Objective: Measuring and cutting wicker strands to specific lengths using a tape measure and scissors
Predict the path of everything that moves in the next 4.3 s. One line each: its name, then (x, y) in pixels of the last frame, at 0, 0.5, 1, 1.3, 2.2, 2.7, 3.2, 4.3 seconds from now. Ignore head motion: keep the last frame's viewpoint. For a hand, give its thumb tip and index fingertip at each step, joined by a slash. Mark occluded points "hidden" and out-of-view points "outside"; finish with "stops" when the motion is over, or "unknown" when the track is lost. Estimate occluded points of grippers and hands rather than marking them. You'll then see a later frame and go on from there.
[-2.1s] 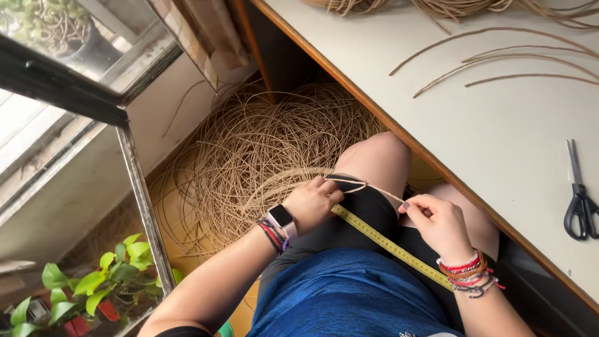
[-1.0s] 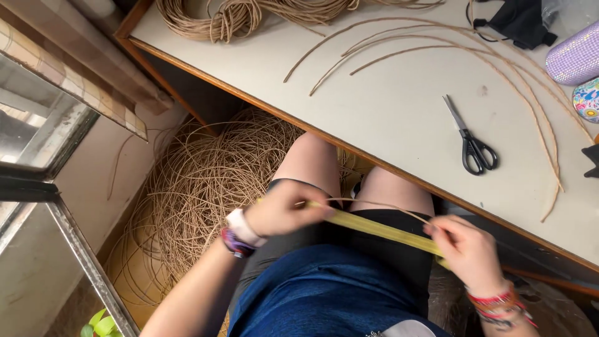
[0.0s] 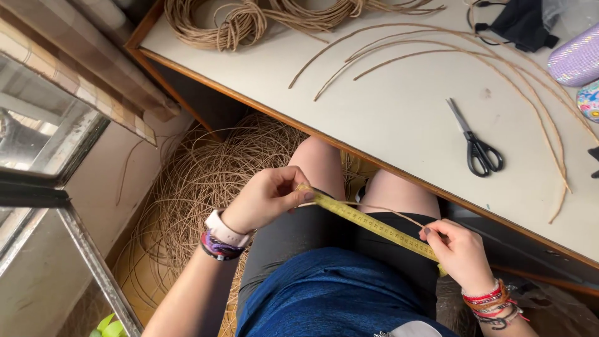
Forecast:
yellow tape measure: (373, 225) (351, 202) (351, 209) (361, 212) (376, 247) (360, 244) (399, 263) (381, 261)
long tan wicker strands: (367, 206) (334, 192) (330, 192) (351, 202) (379, 242) (364, 239) (406, 257) (386, 255)
left hand: (314, 195)/(307, 198) (345, 208)/(350, 207) (345, 197)/(347, 208) (314, 180)/(315, 192) (367, 240)/(359, 242) (285, 210)/(279, 213) (396, 255)/(388, 256) (341, 244)/(337, 253)
right hand: (428, 231)/(422, 237) (356, 202)/(344, 193) (355, 206)/(346, 190) (398, 224)/(390, 220) (398, 250)/(392, 248) (450, 272)/(446, 276) (433, 267)/(425, 266) (432, 272)/(427, 272)

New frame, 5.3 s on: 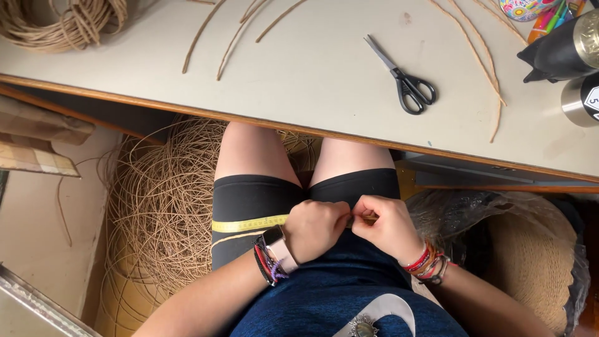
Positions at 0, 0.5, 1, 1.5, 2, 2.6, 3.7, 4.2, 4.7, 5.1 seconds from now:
black-handled scissors: (398, 74) (400, 79) (410, 155) (345, 191) (342, 197) (383, 106) stops
yellow tape measure: (276, 221) (315, 220) stops
long tan wicker strands: (350, 220) (360, 170) (329, 129) (330, 175) (330, 185) (340, 175) (332, 163) (329, 168) (360, 196) (359, 216)
left hand: (345, 214)/(341, 220) (339, 176)/(344, 180) (318, 137)/(322, 147) (325, 176)/(326, 191) (323, 193)/(324, 212) (337, 185)/(336, 201) (336, 169)/(343, 163) (238, 145)/(224, 135) (317, 212)/(322, 208) (343, 229)/(330, 182)
right hand: (353, 217)/(352, 216) (419, 114)/(422, 86) (394, 189)/(385, 173) (341, 230)/(335, 204) (348, 222)/(340, 219) (395, 135)/(390, 116) (339, 180)/(337, 201) (419, 187)/(408, 194) (422, 203)/(412, 208) (399, 219)/(401, 224)

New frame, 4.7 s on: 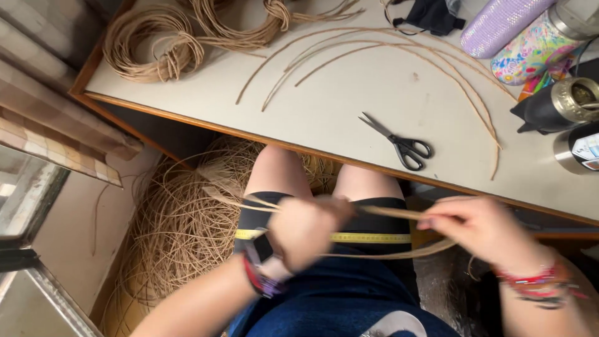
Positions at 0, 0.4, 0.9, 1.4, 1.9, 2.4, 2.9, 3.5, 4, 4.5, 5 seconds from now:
long tan wicker strands: (374, 211) (373, 229) (368, 202) (380, 199) (377, 210) (384, 235) (374, 236) (374, 226) (366, 203) (366, 200) (371, 201)
left hand: (337, 220)/(341, 217) (359, 236)/(351, 193) (295, 205)/(283, 199) (280, 203)/(275, 217) (340, 182)/(332, 195) (368, 236)/(356, 238) (371, 250)/(361, 213) (360, 238)/(356, 200) (294, 203)/(292, 194) (289, 194)/(281, 199) (288, 199)/(287, 202)
right hand: (430, 222)/(421, 228) (409, 233)/(411, 239) (467, 227)/(458, 231) (481, 222)/(472, 223) (440, 224)/(436, 230) (399, 233)/(400, 239) (393, 236)/(395, 242) (395, 229)/(396, 232) (446, 221)/(437, 220) (452, 219)/(444, 220) (461, 216)/(451, 215)

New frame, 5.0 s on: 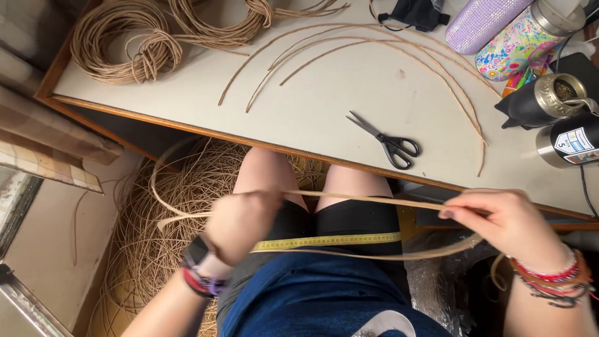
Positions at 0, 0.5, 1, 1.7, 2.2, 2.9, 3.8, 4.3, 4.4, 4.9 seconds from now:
black-handled scissors: (382, 138) (382, 138) (382, 138) (382, 138) (382, 138) (382, 138) (361, 204) (361, 214) (368, 202) (375, 134)
long tan wicker strands: (360, 198) (365, 210) (373, 223) (364, 212) (368, 230) (370, 215) (320, 186) (339, 209) (333, 199) (345, 187)
left hand: (276, 199)/(275, 202) (321, 210)/(316, 206) (366, 226)/(350, 221) (323, 193)/(314, 199) (372, 237)/(359, 225) (359, 217)/(351, 221) (312, 193)/(308, 205) (331, 219)/(338, 237) (331, 212)/(336, 227) (344, 199)/(352, 212)
right hand: (450, 211)/(440, 210) (411, 221)/(404, 220) (385, 224)/(387, 226) (402, 222)/(396, 221) (373, 228)/(376, 233) (388, 198)/(383, 200) (364, 222)/(352, 224) (373, 239)/(354, 240) (375, 222)/(363, 220) (372, 171)/(361, 154)

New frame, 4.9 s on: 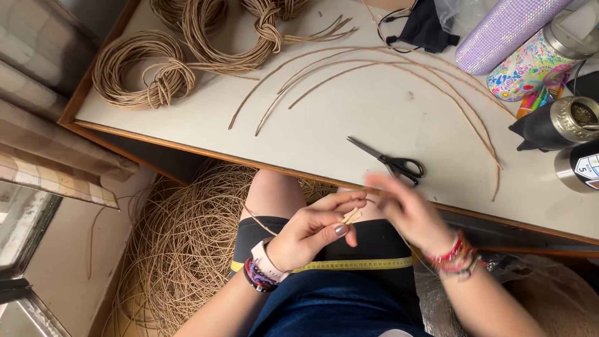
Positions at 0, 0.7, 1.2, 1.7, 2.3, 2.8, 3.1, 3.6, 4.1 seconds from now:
long tan wicker strands: (351, 217) (353, 186) (356, 199) (370, 222) (373, 237) (373, 248) (359, 212) (366, 211) (373, 227)
left hand: (350, 229)/(359, 243) (352, 195)/(369, 197) (293, 188)/(301, 191) (306, 220)/(307, 218) (341, 236)/(335, 243) (375, 254)/(358, 241) (256, 209)/(257, 213) (294, 164)/(286, 170) (339, 230)/(332, 233)
right hand: (380, 196)/(369, 179) (356, 209)/(347, 204) (403, 221)/(406, 236) (427, 233)/(427, 232) (412, 244)/(414, 244) (382, 248)/(395, 250) (458, 234)/(470, 243) (445, 234)/(451, 241) (416, 239)/(417, 243)

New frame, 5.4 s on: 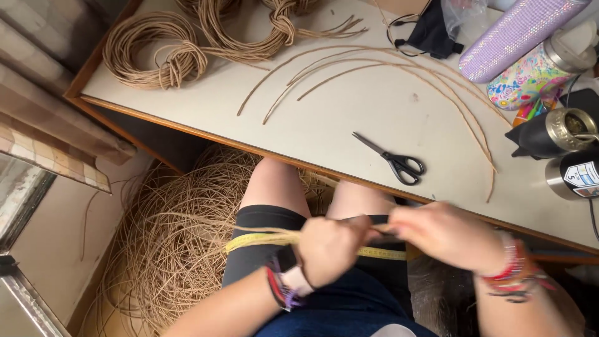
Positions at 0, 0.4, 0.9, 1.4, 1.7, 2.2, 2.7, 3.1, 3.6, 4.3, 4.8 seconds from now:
black-handled scissors: (387, 155) (387, 155) (387, 155) (387, 155) (387, 155) (387, 155) (387, 155) (387, 155) (387, 155) (384, 156) (376, 215)
long tan wicker strands: (380, 227) (375, 205) (376, 209) (376, 221) (368, 227) (371, 220) (357, 208) (363, 215) (374, 236) (343, 197) (316, 178)
left hand: (378, 234)/(362, 227) (285, 205)/(271, 208) (271, 210)/(272, 219) (316, 210)/(310, 230) (344, 236)/(326, 205) (309, 228)/(303, 215) (284, 207)/(274, 209) (306, 211)/(301, 219) (363, 237)/(349, 238) (338, 201)/(334, 219) (307, 188)/(309, 203)
right hand: (397, 230)/(403, 237) (486, 229)/(482, 232) (495, 231)/(486, 234) (431, 234)/(422, 230) (414, 239)/(415, 240) (437, 235)/(443, 245) (429, 226)/(431, 232) (413, 228)/(412, 232) (395, 237)/(400, 244) (403, 177)/(399, 156) (383, 238)/(372, 233)

